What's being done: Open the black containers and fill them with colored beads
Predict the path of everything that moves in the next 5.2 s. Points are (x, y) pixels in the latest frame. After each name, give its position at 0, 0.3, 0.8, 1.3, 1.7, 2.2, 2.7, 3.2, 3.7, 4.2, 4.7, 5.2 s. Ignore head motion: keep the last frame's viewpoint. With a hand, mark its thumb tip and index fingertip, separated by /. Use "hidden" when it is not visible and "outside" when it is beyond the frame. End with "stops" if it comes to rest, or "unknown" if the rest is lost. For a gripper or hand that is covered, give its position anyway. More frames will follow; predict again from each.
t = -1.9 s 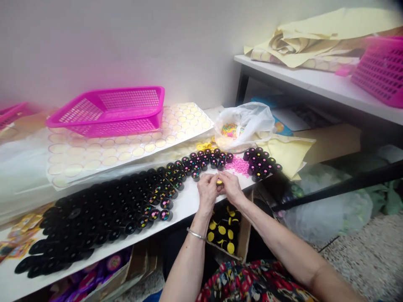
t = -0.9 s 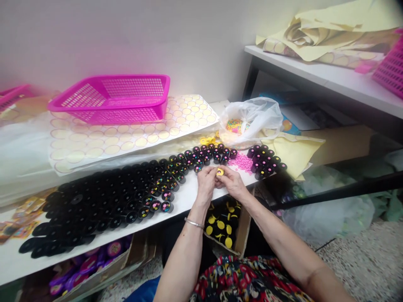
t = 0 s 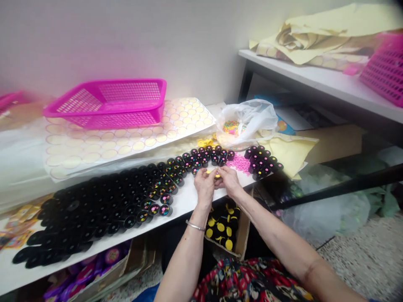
round black container: (217, 179) (219, 186) (231, 209) (234, 215) (229, 219) (217, 213) (215, 215) hidden hidden hidden hidden hidden
yellow flip-top lid: (217, 176) (219, 182) (231, 207) (236, 213) (230, 218) (217, 210) (215, 211) hidden hidden hidden hidden hidden
round black container: hidden hidden hidden (195, 172) (195, 172) (195, 172) (195, 172) (199, 171) (208, 179) (204, 178) stops
left hand: (216, 169)/(211, 169) (223, 187)/(221, 182) (239, 217)/(234, 200) (241, 224)/(241, 211) (235, 229)/(236, 215) (200, 184)/(200, 179) (198, 183)/(193, 176) (205, 173)/(199, 168) (213, 181)/(207, 175) (208, 179)/(204, 173) (209, 180)/(206, 176) (200, 183)/(203, 185)
right hand: (215, 168)/(216, 172) (220, 179)/(223, 177) (230, 195)/(227, 197) (240, 227)/(229, 210) (230, 226)/(225, 212) (213, 214)/(214, 205) (214, 217)/(217, 208) (237, 172)/(235, 172) (221, 176)/(219, 180) (230, 138)/(227, 141) (214, 137)/(212, 138) (215, 179)/(212, 180)

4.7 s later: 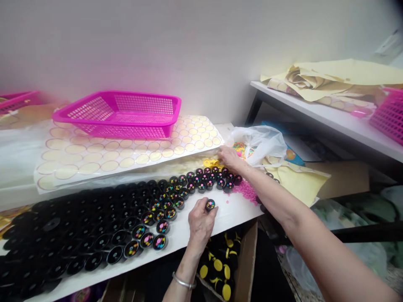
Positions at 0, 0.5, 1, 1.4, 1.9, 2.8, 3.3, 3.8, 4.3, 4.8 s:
round black container: (210, 205) (212, 206) (212, 206) (214, 208) (215, 205) (214, 208) (232, 240) (239, 251) (236, 257) (233, 258)
yellow flip-top lid: hidden (218, 207) (215, 211) (214, 204) (215, 202) (214, 204) (232, 237) (241, 250) (238, 256) (235, 256)
left hand: (214, 208)/(211, 201) (207, 212)/(210, 214) (215, 207)/(210, 205) (205, 202)/(205, 202) (213, 200)/(212, 201) (219, 211)/(218, 202) (243, 251)/(239, 234) (248, 259)/(249, 253) (243, 267)/(242, 259) (244, 270)/(242, 256)
right hand: (222, 158)/(220, 159) (225, 211)/(222, 212) (214, 218)/(212, 210) (212, 211)/(214, 206) (210, 209)/(210, 205) (215, 200)/(218, 204) (231, 223)/(231, 229) (243, 256)/(231, 241) (240, 271)/(226, 248) (238, 275)/(223, 244)

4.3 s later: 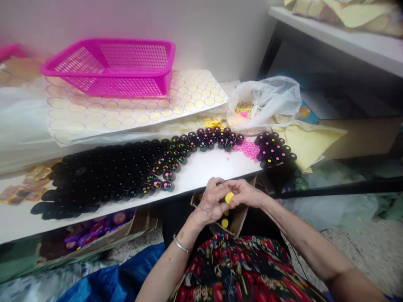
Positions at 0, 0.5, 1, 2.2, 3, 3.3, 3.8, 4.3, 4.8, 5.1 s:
round black container: hidden hidden hidden (204, 148) (204, 155) (204, 155) (207, 156) (207, 156) (209, 170) (211, 169)
yellow flip-top lid: hidden hidden hidden hidden (208, 168) (208, 159) (207, 154) (208, 154) (210, 166) (212, 165)
left hand: (234, 205)/(234, 200) (234, 206)/(233, 198) (230, 205)/(232, 204) (206, 151)/(206, 152) (209, 165)/(207, 165) (208, 158)/(206, 157) (206, 153)/(203, 153) (206, 151)/(204, 155) (205, 166)/(207, 164) (219, 172)/(212, 162)
right hand: (230, 207)/(220, 193) (228, 210)/(218, 190) (228, 212)/(218, 195) (220, 122)/(216, 123) (213, 175)/(206, 169) (207, 164)/(205, 159) (205, 158)/(205, 155) (205, 156)/(204, 157) (210, 165)/(216, 168) (217, 150)/(215, 156)

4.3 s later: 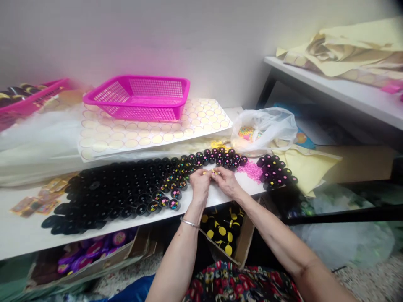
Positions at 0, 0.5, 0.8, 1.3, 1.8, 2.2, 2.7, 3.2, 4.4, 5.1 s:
round black container: (215, 174) (217, 188) (218, 187) (220, 189) (220, 194) (248, 217) (277, 257) (270, 256) (233, 219) (235, 219)
yellow flip-top lid: (215, 172) (217, 184) (219, 183) (221, 188) (221, 192) (247, 221) (277, 258) (271, 256) (234, 218) (236, 218)
left hand: (214, 170)/(212, 173) (213, 184)/(214, 182) (226, 191)/(219, 180) (223, 191)/(224, 186) (224, 195)/(226, 192) (241, 227)/(253, 222) (280, 261)/(289, 256) (267, 257)/(270, 230) (236, 225)/(229, 202) (238, 224)/(231, 202)
right hand: (213, 174)/(212, 175) (218, 183)/(223, 186) (225, 169)/(222, 175) (219, 187)/(222, 184) (224, 197)/(222, 189) (248, 239)/(238, 217) (271, 268)/(264, 238) (266, 269)/(257, 235) (236, 219)/(226, 212) (233, 226)/(228, 212)

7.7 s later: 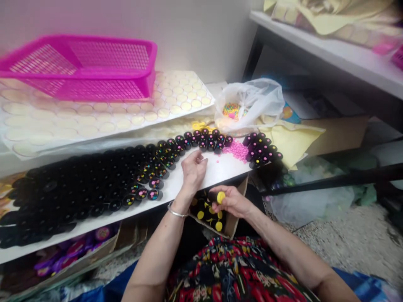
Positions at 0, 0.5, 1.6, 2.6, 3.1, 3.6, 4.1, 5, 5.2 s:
round black container: hidden hidden (202, 150) (202, 164) (199, 164) (203, 165) stops
yellow flip-top lid: hidden hidden hidden hidden (201, 173) (203, 162) stops
left hand: (208, 162)/(207, 157) (226, 203)/(228, 194) (203, 153)/(202, 146) (200, 170)/(201, 158) (201, 173)/(201, 176) (196, 163)/(197, 167) (202, 159)/(204, 161) (203, 159)/(204, 160) (203, 158)/(202, 163)
right hand: (221, 204)/(212, 194) (223, 198)/(216, 193) (206, 124)/(203, 127) (195, 125)/(193, 126) (205, 178)/(202, 175) (203, 167)/(203, 163) (200, 167)/(200, 163) (200, 162)/(200, 162) (199, 166)/(201, 163)

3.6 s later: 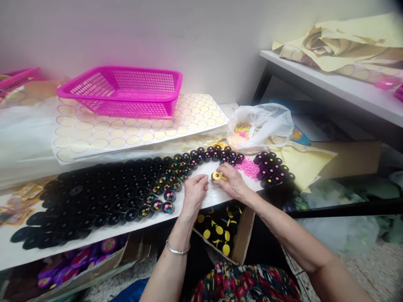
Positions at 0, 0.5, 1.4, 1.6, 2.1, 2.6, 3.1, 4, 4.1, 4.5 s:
round black container: (216, 179) (216, 178) (216, 177) (216, 178) (216, 178) (219, 183) (219, 186) (238, 239) (238, 237) (232, 229)
yellow flip-top lid: (217, 175) (217, 176) (217, 174) (217, 174) (217, 176) (219, 179) (220, 182) (239, 234) (239, 232) (235, 226)
left hand: (210, 176)/(210, 180) (215, 173)/(217, 174) (217, 173)/(216, 174) (217, 172)/(215, 176) (216, 170)/(215, 178) (216, 174)/(213, 183) (219, 191)/(219, 183) (243, 236)/(244, 231) (243, 236)/(244, 233) (233, 230)/(239, 228)
right hand: (216, 181)/(216, 177) (213, 180)/(213, 176) (214, 176)/(213, 175) (213, 179)/(214, 176) (211, 179)/(215, 177) (212, 185)/(212, 182) (218, 185)/(218, 185) (238, 251)/(228, 221) (236, 248)/(228, 220) (233, 242)/(224, 219)

